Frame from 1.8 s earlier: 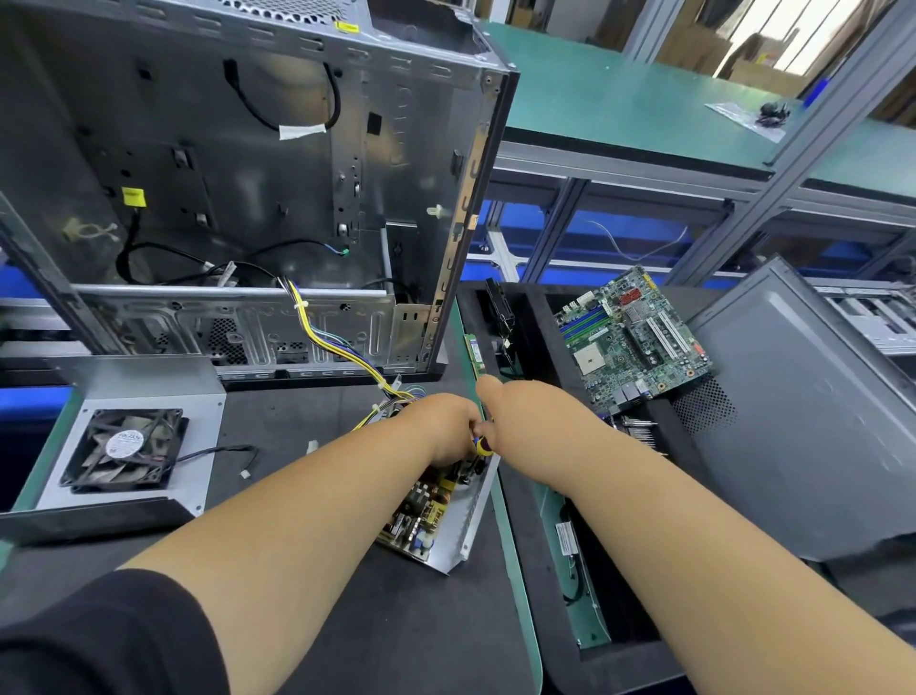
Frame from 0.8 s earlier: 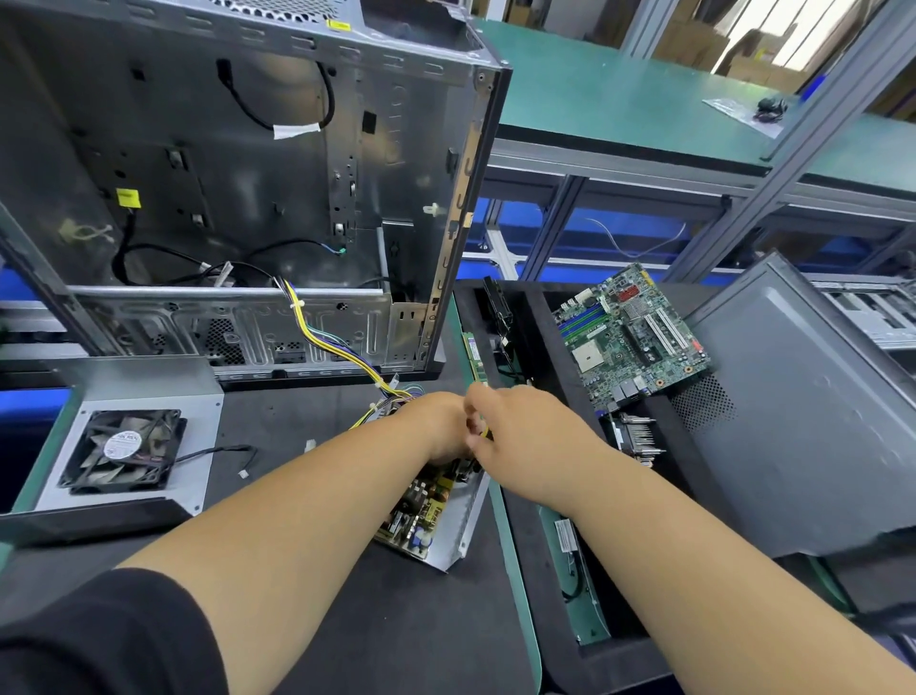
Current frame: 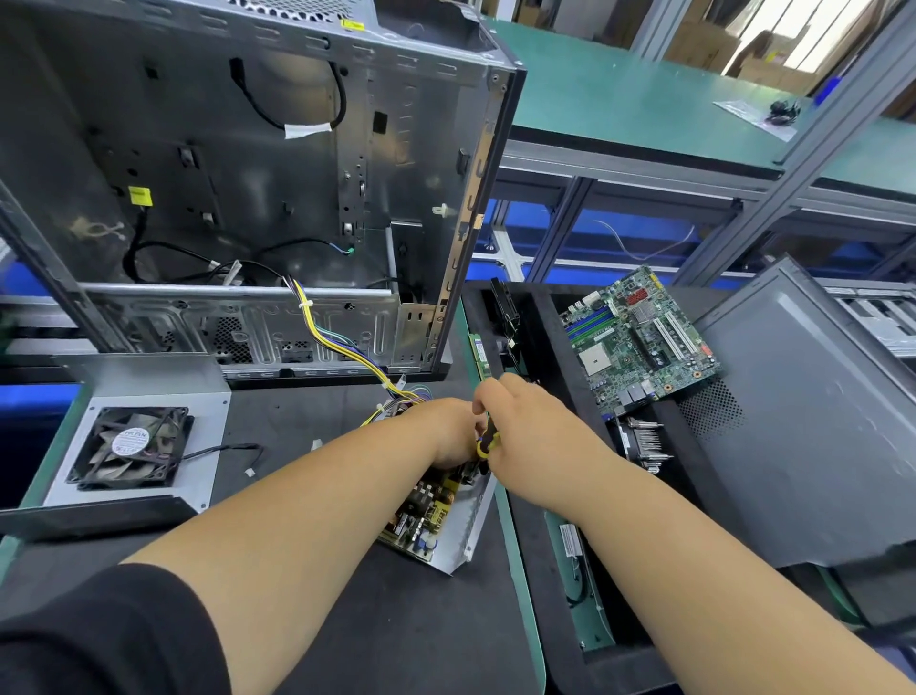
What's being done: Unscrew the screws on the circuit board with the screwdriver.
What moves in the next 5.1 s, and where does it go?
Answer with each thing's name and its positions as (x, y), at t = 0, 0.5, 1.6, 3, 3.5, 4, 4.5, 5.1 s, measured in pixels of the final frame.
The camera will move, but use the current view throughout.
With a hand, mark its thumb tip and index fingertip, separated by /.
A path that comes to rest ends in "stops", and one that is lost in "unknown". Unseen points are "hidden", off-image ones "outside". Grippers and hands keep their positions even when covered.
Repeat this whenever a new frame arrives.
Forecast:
left hand: (461, 439)/(461, 444) (462, 440)/(468, 444) (471, 434)/(471, 425) (456, 435)/(455, 436) (463, 441)/(472, 435) (470, 444)/(476, 426) stops
right hand: (494, 434)/(479, 406) (484, 421)/(485, 403) (498, 427)/(485, 414) (490, 428)/(480, 415) (483, 431)/(491, 420) (486, 429)/(494, 414) (483, 432)/(489, 405) (504, 422)/(493, 405)

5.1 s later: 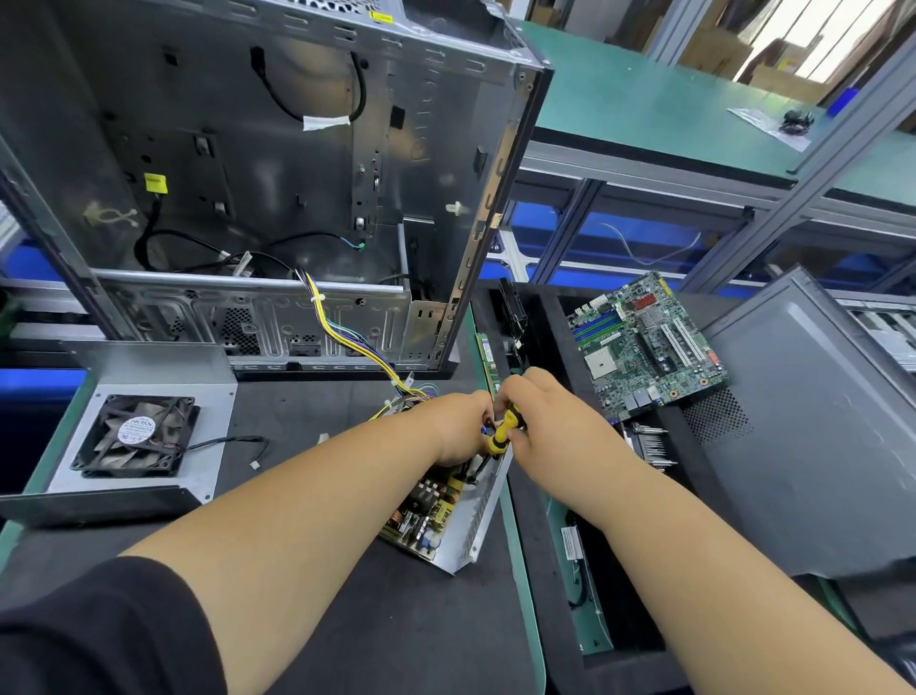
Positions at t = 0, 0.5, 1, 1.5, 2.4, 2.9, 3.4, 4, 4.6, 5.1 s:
yellow and black screwdriver: (502, 433) (529, 420) (622, 413) (607, 407) (572, 401) (515, 409) (483, 428) (467, 427) (461, 427) (454, 429)
power supply circuit board with yellow wires: (425, 506) (425, 506) (424, 506) (414, 513) (407, 502) (381, 483) (394, 512) (397, 504) stops
metal power supply casing tray: (465, 522) (466, 521) (464, 520) (454, 520) (446, 505) (449, 496) (454, 491) stops
left hand: (482, 438)/(480, 421) (486, 442)/(487, 427) (487, 456)/(491, 446) (463, 472)/(468, 455) (448, 453)/(454, 429) (451, 441)/(399, 415) (427, 458)/(383, 444) (434, 431)/(406, 426) stops
right hand: (513, 423)/(502, 406) (532, 414)/(530, 403) (634, 406)/(639, 398) (617, 400)/(624, 394) (582, 390)/(587, 382) (519, 402)/(524, 394) (475, 428)/(478, 417) (462, 430)/(463, 417) (458, 432)/(458, 416) (456, 435)/(449, 416)

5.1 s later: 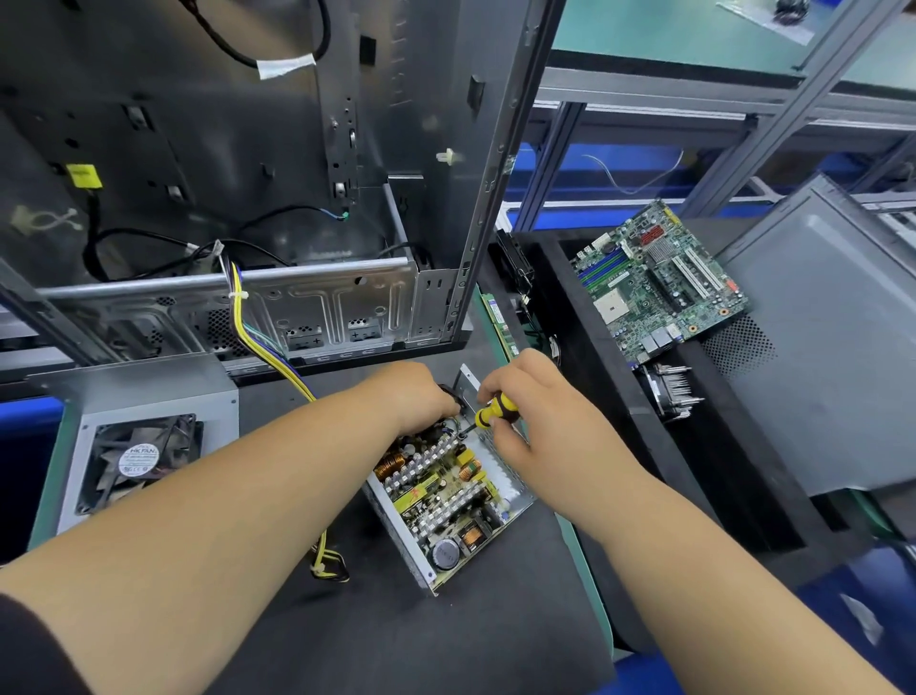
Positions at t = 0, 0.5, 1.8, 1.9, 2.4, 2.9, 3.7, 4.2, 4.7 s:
yellow and black screwdriver: (492, 411) (488, 392) (485, 403) (484, 399) (485, 397) (486, 395) (527, 403) (518, 456) (525, 457)
metal power supply casing tray: (492, 463) (497, 461) (500, 460) (500, 459) (499, 460) (499, 461) (498, 460) (479, 445) (480, 448)
left hand: (457, 406)/(426, 411) (454, 404)/(425, 412) (453, 401)/(423, 389) (453, 403)/(424, 378) (448, 405)/(459, 415) (435, 408)/(453, 420) (471, 418)/(457, 423) (449, 400)/(442, 397) (459, 425)/(447, 423)
right hand: (495, 417)/(484, 398) (489, 387)/(478, 364) (462, 371)/(488, 361) (468, 370)/(481, 356) (467, 369)/(481, 363) (473, 376)/(484, 363) (517, 388)/(527, 379) (520, 467)/(524, 460) (530, 461)/(529, 454)

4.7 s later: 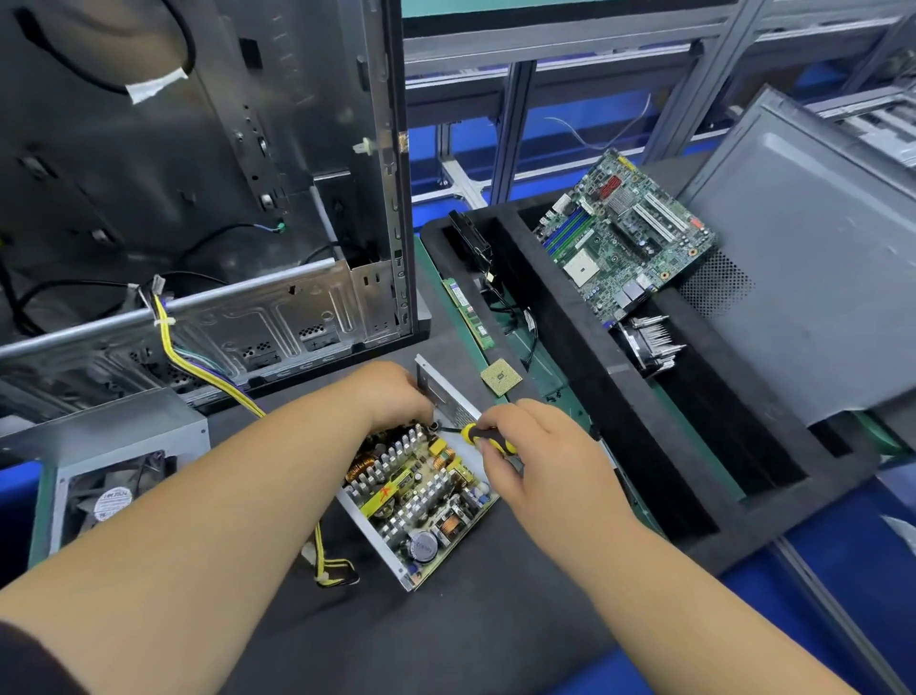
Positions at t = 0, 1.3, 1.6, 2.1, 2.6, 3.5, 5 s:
yellow and black screwdriver: (484, 437) (462, 425) (444, 395) (441, 390) (430, 402) (440, 394) (483, 368)
metal power supply casing tray: (455, 434) (464, 459) (474, 467) (472, 458) (473, 459) (474, 457) (467, 452)
right hand: (489, 440)/(488, 433) (467, 425)/(475, 418) (429, 397)/(441, 377) (428, 389)/(437, 367) (456, 383)/(427, 394) (424, 377)/(433, 349) (489, 367)/(482, 344)

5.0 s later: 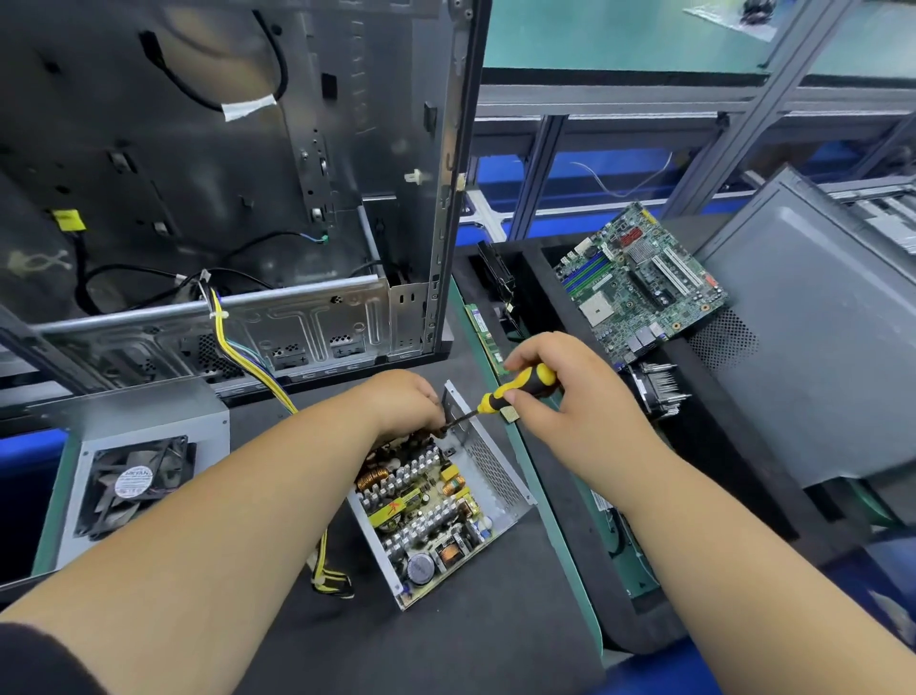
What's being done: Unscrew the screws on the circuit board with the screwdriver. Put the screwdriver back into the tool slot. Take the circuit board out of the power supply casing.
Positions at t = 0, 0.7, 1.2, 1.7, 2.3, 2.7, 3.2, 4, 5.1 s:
yellow and black screwdriver: (507, 394) (541, 391) (650, 365) (774, 380) (721, 453) (707, 468) (690, 462) (671, 477) hidden
power supply circuit board with yellow wires: (412, 504) (412, 504) (412, 504) (412, 504) (412, 504) (412, 504) (412, 504) (420, 507) (449, 529)
metal power supply casing tray: (478, 471) (496, 485) (496, 485) (496, 485) (496, 485) (496, 485) (496, 485) (392, 546) (387, 549)
left hand: (438, 423)/(440, 427) (450, 409)/(444, 415) (505, 353)/(517, 363) (574, 407)/(578, 412) (643, 435)/(656, 429) (591, 414)/(610, 406) (479, 431)/(498, 415) (353, 521)/(336, 493) (372, 507)/(323, 450)
right hand: (511, 393)/(508, 371) (545, 378)/(550, 364) (648, 345)/(645, 335) (746, 363)/(742, 354) (710, 474)/(726, 467) (686, 476)/(697, 465) (665, 459)/(682, 438) (446, 513)/(398, 459) (473, 537)/(426, 482)

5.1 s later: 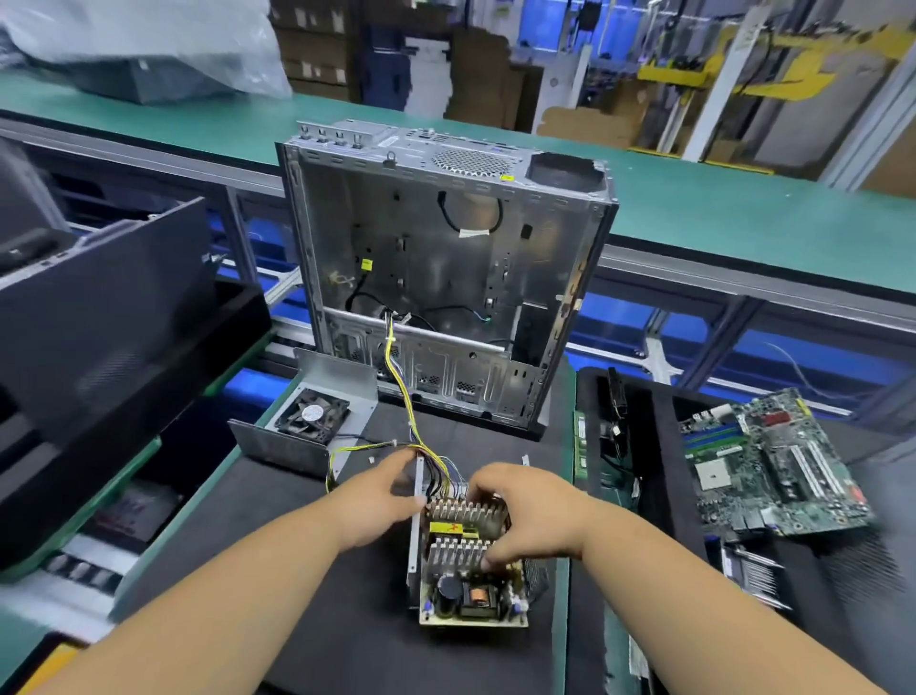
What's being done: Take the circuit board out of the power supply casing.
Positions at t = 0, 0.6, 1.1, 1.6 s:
power supply circuit board with yellow wires: (469, 556) (477, 455) (448, 424) (475, 477)
metal power supply casing tray: (421, 552) (468, 556) (409, 577) (314, 551)
left hand: (425, 499)/(416, 448) (420, 516)/(415, 479) (364, 508)/(388, 488) (316, 464)/(380, 468)
right hand: (481, 559)/(469, 502) (493, 453)/(491, 447) (458, 421)/(465, 420) (476, 481)/(485, 432)

